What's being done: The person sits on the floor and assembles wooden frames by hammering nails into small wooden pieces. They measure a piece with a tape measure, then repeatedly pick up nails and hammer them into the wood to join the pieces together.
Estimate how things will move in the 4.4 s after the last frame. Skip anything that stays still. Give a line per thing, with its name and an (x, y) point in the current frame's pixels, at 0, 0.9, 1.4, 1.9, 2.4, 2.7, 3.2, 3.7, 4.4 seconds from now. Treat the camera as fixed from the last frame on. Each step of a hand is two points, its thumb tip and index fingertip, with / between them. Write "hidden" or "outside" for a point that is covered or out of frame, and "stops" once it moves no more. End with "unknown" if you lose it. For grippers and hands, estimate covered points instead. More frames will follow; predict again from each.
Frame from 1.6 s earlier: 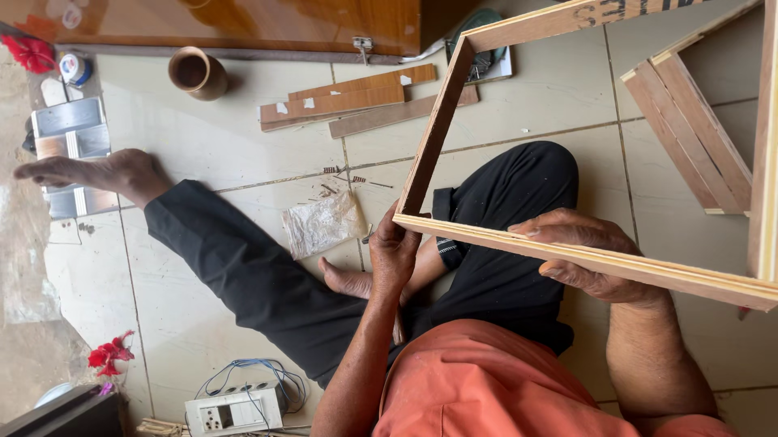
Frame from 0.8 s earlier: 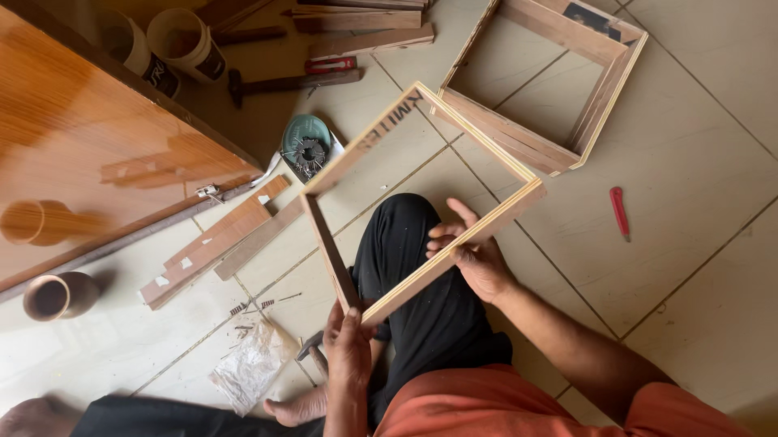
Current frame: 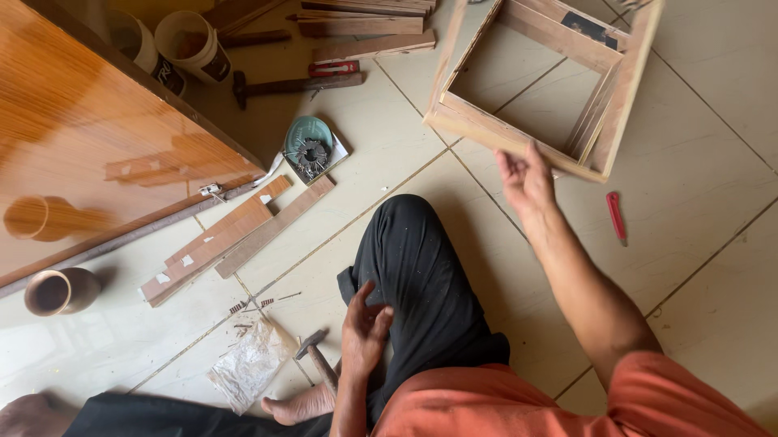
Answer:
square wooden frame with black lettering: (547, 67) (559, 68) (563, 69) (561, 59) (567, 63) (567, 50) (558, 51) (565, 46) (563, 36)
left hand: (388, 308)/(366, 281) (401, 331)/(383, 312) (401, 329)/(384, 311) (401, 326)/(386, 309) (405, 327)/(391, 310) (396, 323)/(382, 307) (391, 324)/(379, 310) (388, 326)/(376, 310) (382, 321)/(370, 307)
right hand: (532, 137)/(518, 137) (545, 103)/(535, 108) (549, 97)/(537, 102) (550, 95)/(537, 100) (555, 95)/(539, 103) (528, 119)/(523, 131) (522, 112)/(535, 96) (520, 105)/(533, 91) (572, 90)/(597, 67)

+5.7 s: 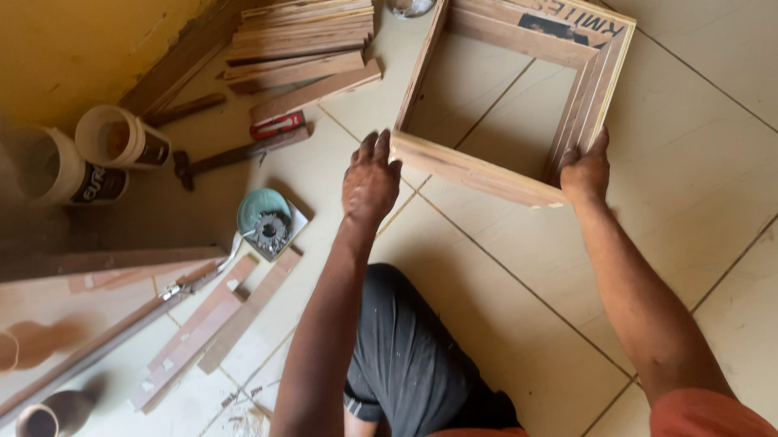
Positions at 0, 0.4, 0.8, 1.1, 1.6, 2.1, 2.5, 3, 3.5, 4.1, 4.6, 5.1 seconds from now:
square wooden frame with black lettering: (513, 91) (518, 85) (515, 99) (517, 87) (606, 320) (598, 318) (581, 332) (591, 307) (589, 310) (586, 296) (585, 285) (667, 220)
left hand: (399, 160)/(384, 126) (408, 93)/(418, 50) (408, 119)/(415, 65) (396, 120)/(393, 69) (510, 308)/(519, 277) (488, 314)/(500, 286) (473, 323)/(477, 291) (488, 306)/(496, 272) (470, 313)/(481, 277) (486, 300)/(498, 260) (443, 336)/(438, 309) (445, 345)/(446, 331)
right hand: (571, 143)/(610, 114) (572, 148)/(608, 117) (577, 168)/(603, 149) (580, 156)/(608, 128) (659, 399)/(699, 396) (658, 363)/(678, 356) (649, 374)/(679, 364) (633, 344)/(669, 341) (628, 361)/(656, 348) (639, 337)/(668, 328) (639, 341)/(651, 340) (717, 292)/(719, 298)

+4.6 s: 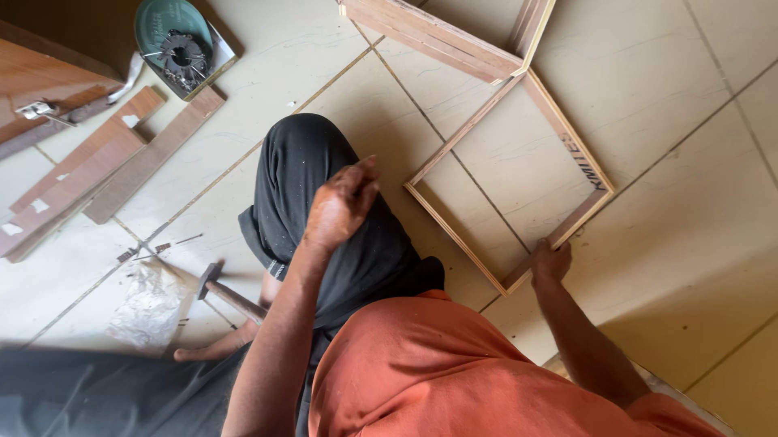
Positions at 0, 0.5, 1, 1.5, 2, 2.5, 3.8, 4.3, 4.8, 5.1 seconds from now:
square wooden frame with black lettering: (511, 182) (593, 123) outside outside outside outside outside outside outside outside
left hand: (372, 188)/(372, 161) (374, 195)/(377, 181) (372, 203)/(378, 184) (376, 204)/(381, 187) (376, 205)/(381, 187) (376, 204)/(382, 186) (378, 203)/(383, 187) (378, 201)/(384, 184) (383, 198)/(386, 183) (305, 217)/(297, 201)
right hand: (542, 231)/(551, 233) (615, 188)/(615, 193) outside outside outside outside outside outside outside (456, 21)/outside

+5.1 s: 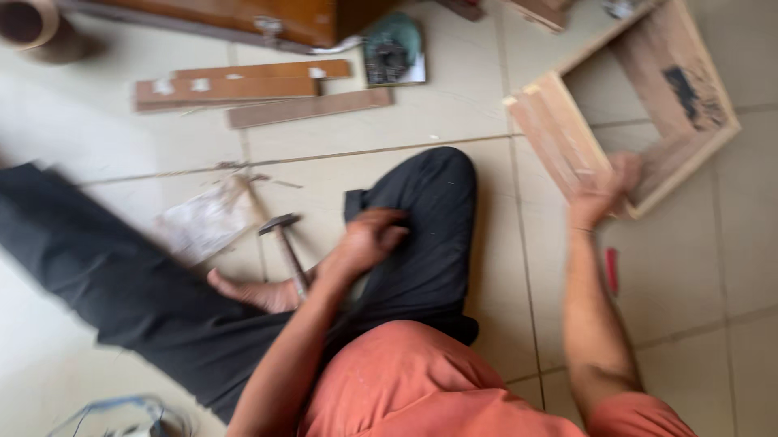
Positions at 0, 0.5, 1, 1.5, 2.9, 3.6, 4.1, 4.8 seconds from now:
plain brown plywood strip: (310, 108) (310, 108) (310, 108) (310, 108) (310, 108) (309, 126) (315, 130) (311, 134)
orange-brown plywood strip with white patches: (226, 89) (226, 89) (226, 89) (226, 89) (226, 89) (226, 89) (224, 100) (302, 124)
left hand: (401, 231)/(401, 216) (294, 252)/(285, 238) (301, 252)/(291, 234) (299, 249)/(288, 233) (309, 241)/(298, 228) (280, 188)/(270, 174) (218, 101)/(233, 86) (303, 131)/(303, 121)
right hand: (585, 163)/(629, 146) (485, 169)/(488, 159) (393, 133)/(392, 116) (376, 157)/(372, 141) (368, 144)/(361, 128) (356, 139)/(348, 123) (339, 150)/(329, 133) (340, 155)/(329, 125)

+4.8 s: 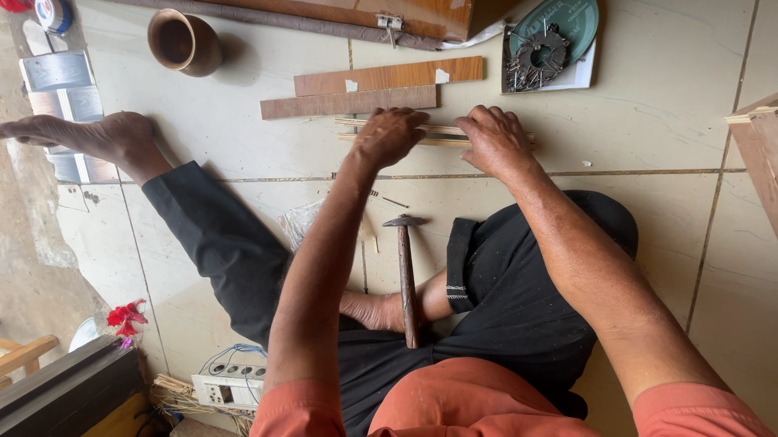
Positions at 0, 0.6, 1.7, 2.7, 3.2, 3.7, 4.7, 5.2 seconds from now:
orange-brown plywood strip with white patches: (428, 126) (443, 130) stops
pale brown plywood strip: hidden hidden hidden hidden hidden hidden (335, 209) (207, 136)
left hand: (428, 134)/(429, 118) (374, 137)/(359, 110) (353, 131)/(338, 116) (493, 198)/(493, 192) (499, 191)/(499, 183) (406, 198)/(398, 181) (358, 274)/(337, 247) unknown

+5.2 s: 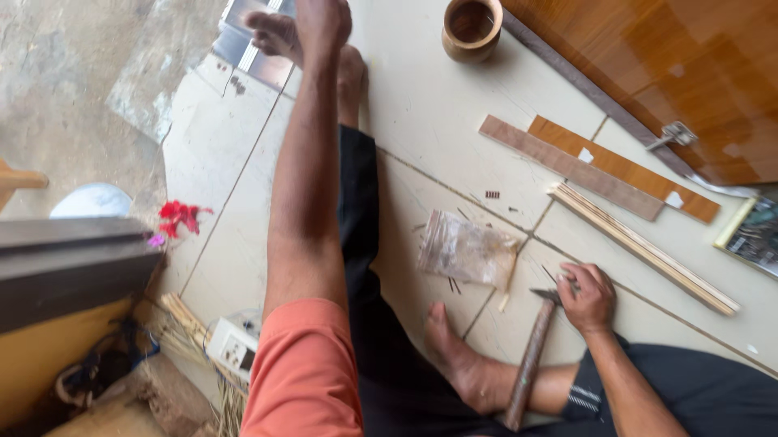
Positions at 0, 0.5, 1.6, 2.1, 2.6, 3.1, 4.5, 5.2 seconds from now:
pale brown plywood strip: (427, 119) outside hidden (479, 207) (481, 219) (538, 248) (542, 264) (541, 293)
right hand: (560, 278)/(562, 266) (556, 285)/(559, 277) (551, 283)/(553, 276) (531, 285)/(541, 268) (546, 282)/(557, 279) (629, 252)/(641, 229) (637, 270)/(669, 244) (623, 284)/(655, 260)

